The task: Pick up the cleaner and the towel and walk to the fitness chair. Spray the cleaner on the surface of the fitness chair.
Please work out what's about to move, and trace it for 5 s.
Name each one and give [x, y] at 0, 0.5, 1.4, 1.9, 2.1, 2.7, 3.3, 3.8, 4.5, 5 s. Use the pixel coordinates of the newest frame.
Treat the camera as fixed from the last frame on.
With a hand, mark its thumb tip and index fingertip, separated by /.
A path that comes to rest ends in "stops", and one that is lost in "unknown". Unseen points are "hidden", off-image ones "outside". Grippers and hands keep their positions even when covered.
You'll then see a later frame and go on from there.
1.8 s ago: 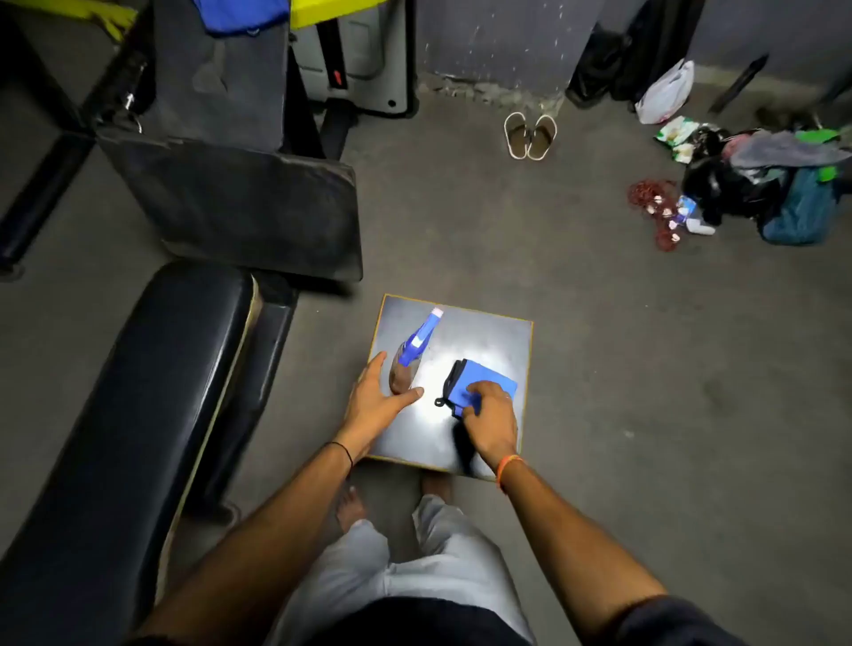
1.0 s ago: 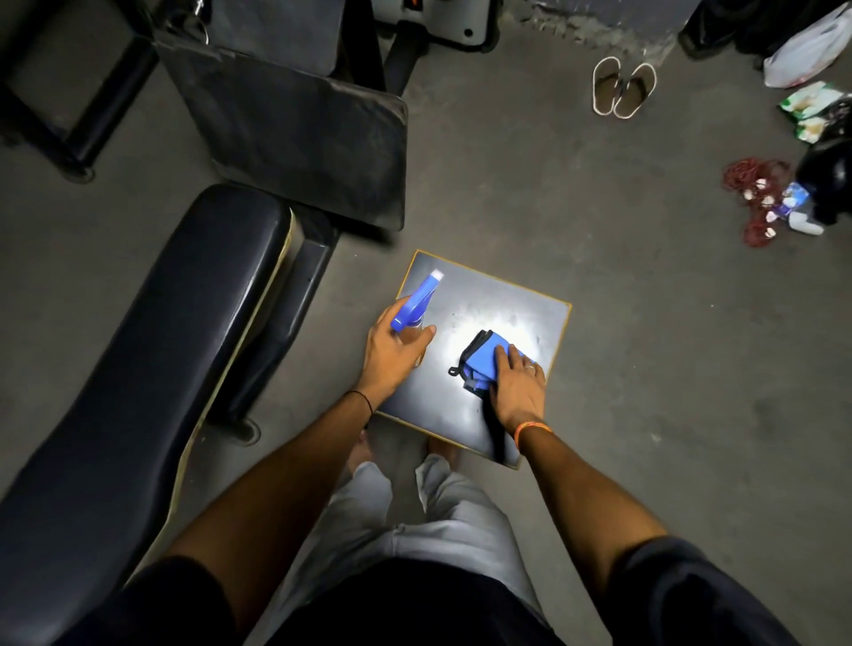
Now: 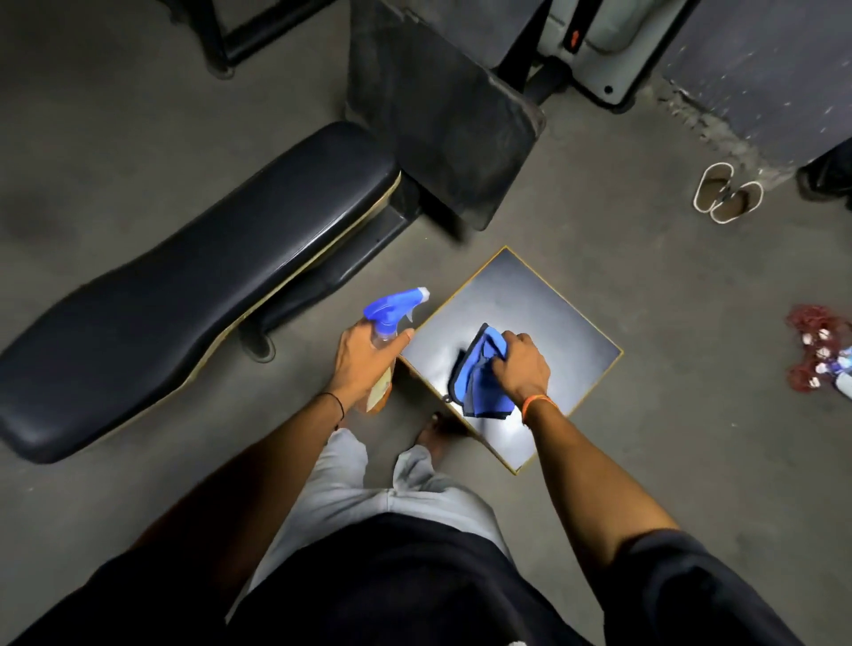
spray bottle with blue nozzle and orange liquid: [383, 352] [260, 368] [111, 332] [124, 303] [126, 305] [129, 322] [127, 345] [127, 373] [93, 373] [87, 367]
blue towel with black trim: [482, 374] [344, 308] [160, 224] [222, 260] [205, 251] [217, 258] stops
left hand: [407, 336]/[394, 338] [270, 338]/[256, 337] [75, 290]/[78, 307] [97, 262]/[94, 268] [95, 266]/[96, 274] [36, 310]/[68, 308] [74, 427]/[5, 423] [46, 434]/[6, 433] [10, 440]/outside [33, 422]/[4, 415]
right hand: [500, 359]/[501, 354] [352, 312]/[344, 294] [160, 227]/[150, 215] [229, 287]/[209, 273] [179, 270]/[164, 266] [84, 318]/[76, 295] [58, 347]/[83, 348] [62, 393]/[81, 388] [1, 380]/[34, 382] outside/[25, 372]

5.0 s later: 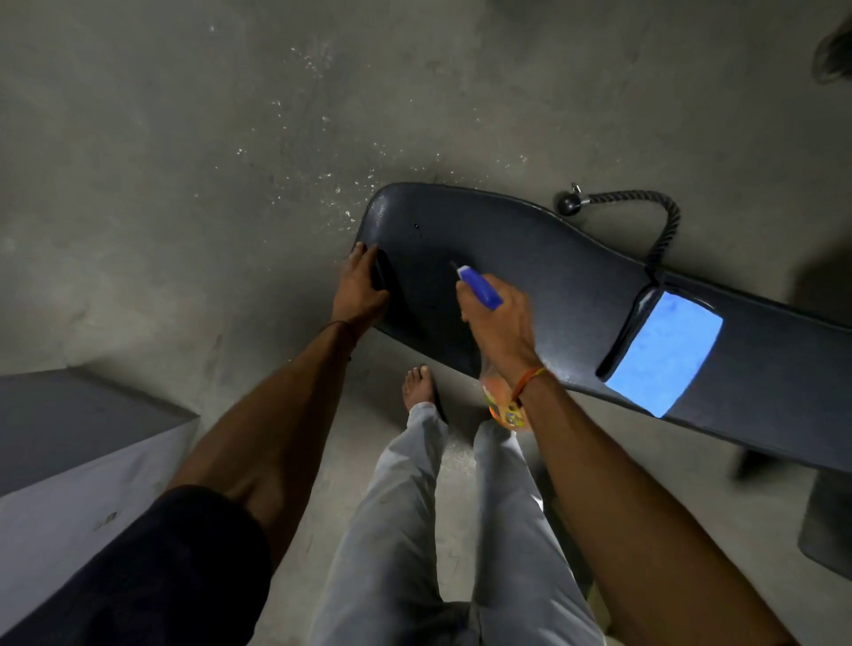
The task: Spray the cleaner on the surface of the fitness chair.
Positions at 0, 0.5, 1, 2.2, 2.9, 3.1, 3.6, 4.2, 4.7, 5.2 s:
spray bottle with blue nozzle and orange liquid: [495, 350] [534, 406] [577, 407] [624, 436] [590, 429] [613, 420] [705, 412] [807, 370] [760, 380] [762, 361]
blue towel with black trim: [662, 350] [662, 350] [662, 350] [662, 350] [662, 350] [662, 350] [662, 350] [681, 350] [674, 349] [674, 349]
left hand: [391, 294]/[380, 252] [421, 316]/[393, 242] [449, 312]/[428, 235] [456, 315]/[438, 239] [485, 312]/[459, 239] [497, 313]/[477, 246] [603, 342]/[601, 295] [668, 355]/[666, 302] [616, 346]/[625, 302] [585, 324]/[594, 279]
right hand: [462, 282]/[466, 306] [497, 347]/[506, 366] [564, 337]/[566, 352] [646, 367]/[641, 382] [575, 385]/[586, 406] [609, 356]/[614, 380] [720, 387]/[739, 368] [814, 348]/outside [750, 333]/[795, 321] [757, 328]/[787, 310]

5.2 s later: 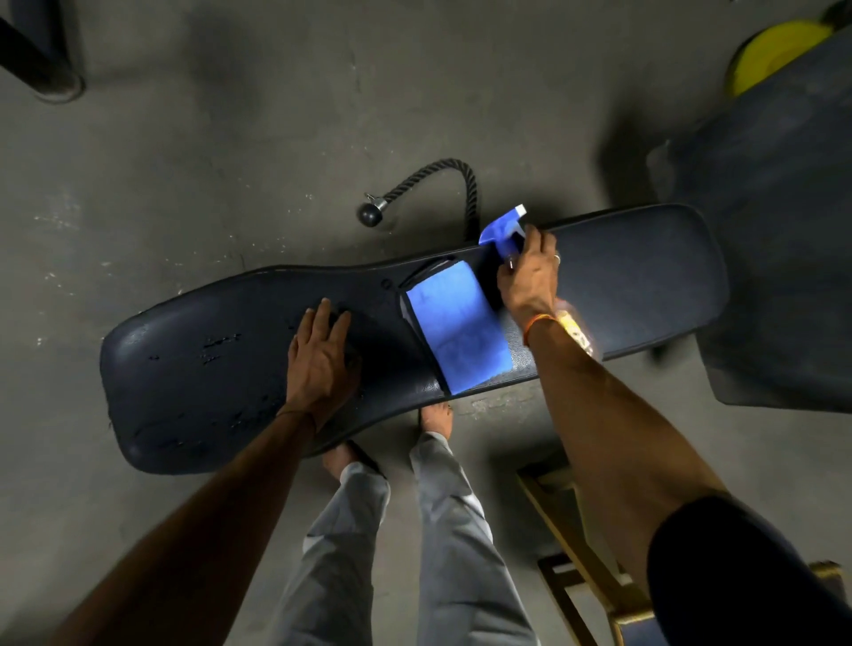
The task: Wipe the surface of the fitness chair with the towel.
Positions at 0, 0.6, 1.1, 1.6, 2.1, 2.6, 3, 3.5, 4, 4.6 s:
blue towel with black trim: [458, 326] [452, 322] [355, 354] [352, 357] [311, 349] [357, 353] [356, 337] [392, 306] [368, 331] [342, 369]
left hand: [356, 357]/[342, 311] [312, 382]/[276, 339] [247, 389]/[200, 345] [245, 391]/[199, 351] [240, 395]/[197, 360] [274, 352]/[239, 316] stops
right hand: [509, 269]/[526, 238] [432, 341]/[436, 304] [341, 367]/[349, 336] [338, 365]/[333, 328] [306, 347]/[297, 314] [332, 364]/[335, 324] [333, 345]/[339, 308] [376, 313]/[385, 280] [351, 338]/[351, 299] [332, 384]/[321, 347]

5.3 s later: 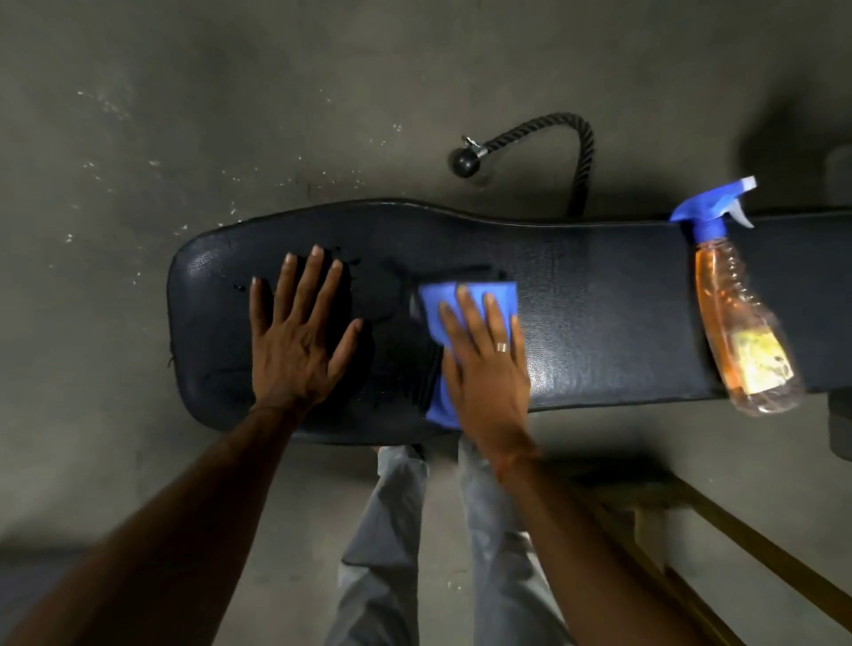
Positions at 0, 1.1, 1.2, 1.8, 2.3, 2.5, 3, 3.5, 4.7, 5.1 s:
blue towel with black trim: [470, 346] [411, 345] [397, 271] [374, 243] [364, 277] [334, 271] [335, 267] [376, 250] [290, 335] [301, 338]
left hand: [353, 322]/[330, 265] [285, 325]/[247, 274] [282, 326]/[247, 274] [278, 326]/[245, 277] [266, 324]/[246, 276] [263, 324]/[245, 277] [263, 334]/[244, 281] [234, 332]/[210, 288] [232, 335]/[214, 290] [322, 330]/[280, 280]
right hand: [450, 351]/[448, 303] [391, 345]/[384, 301] [374, 267]/[371, 224] [350, 246]/[347, 200] [347, 285]/[338, 239] [313, 279]/[309, 231] [312, 273]/[313, 224] [349, 251]/[356, 201] [254, 331]/[256, 290] [391, 279]/[388, 231]

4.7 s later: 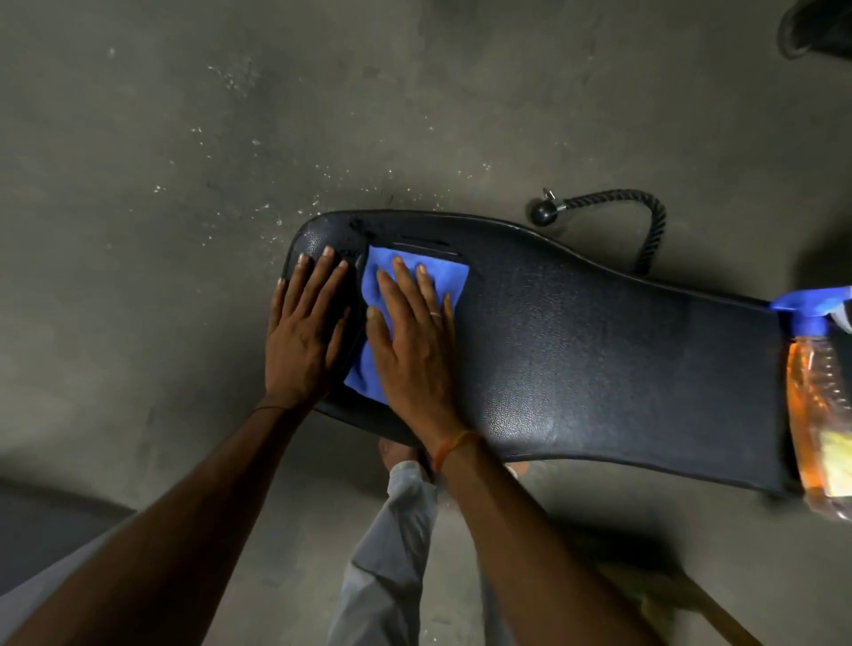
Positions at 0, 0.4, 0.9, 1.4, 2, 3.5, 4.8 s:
blue towel with black trim: [405, 324] [416, 328] [388, 254] [384, 253] [335, 291] [315, 365] [322, 345]
left hand: [345, 310]/[340, 265] [439, 326]/[413, 270] [420, 262]/[409, 211] [413, 258]/[402, 212] [361, 295]/[346, 251] [345, 383]/[317, 336] [356, 369]/[336, 328]
right hand: [377, 311]/[382, 274] [502, 296]/[511, 252] stops

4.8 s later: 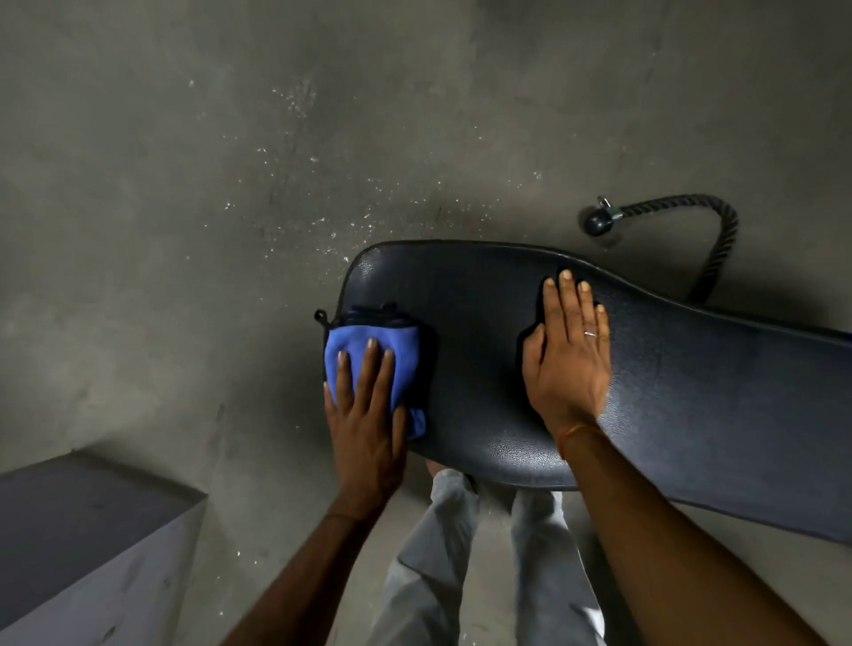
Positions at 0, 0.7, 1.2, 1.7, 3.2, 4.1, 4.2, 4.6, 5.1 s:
blue towel with black trim: [373, 373] [395, 411] [495, 319] [489, 320] [580, 409] [658, 354] [638, 410] [653, 450] [655, 426]
left hand: [404, 397]/[385, 356] [424, 432]/[404, 388] [540, 336]/[520, 284] [398, 331]/[377, 291] [479, 309]/[458, 262] [531, 308]/[514, 259] [534, 308]/[514, 260] [616, 358]/[597, 321] [665, 374]/[677, 327]
right hand: [546, 327]/[560, 282] [546, 327]/[559, 283] [603, 330]/[583, 299] [451, 324]/[477, 278] [568, 423]/[575, 374] [645, 359]/[658, 316] [625, 422]/[643, 371] [713, 437]/[700, 403] outside

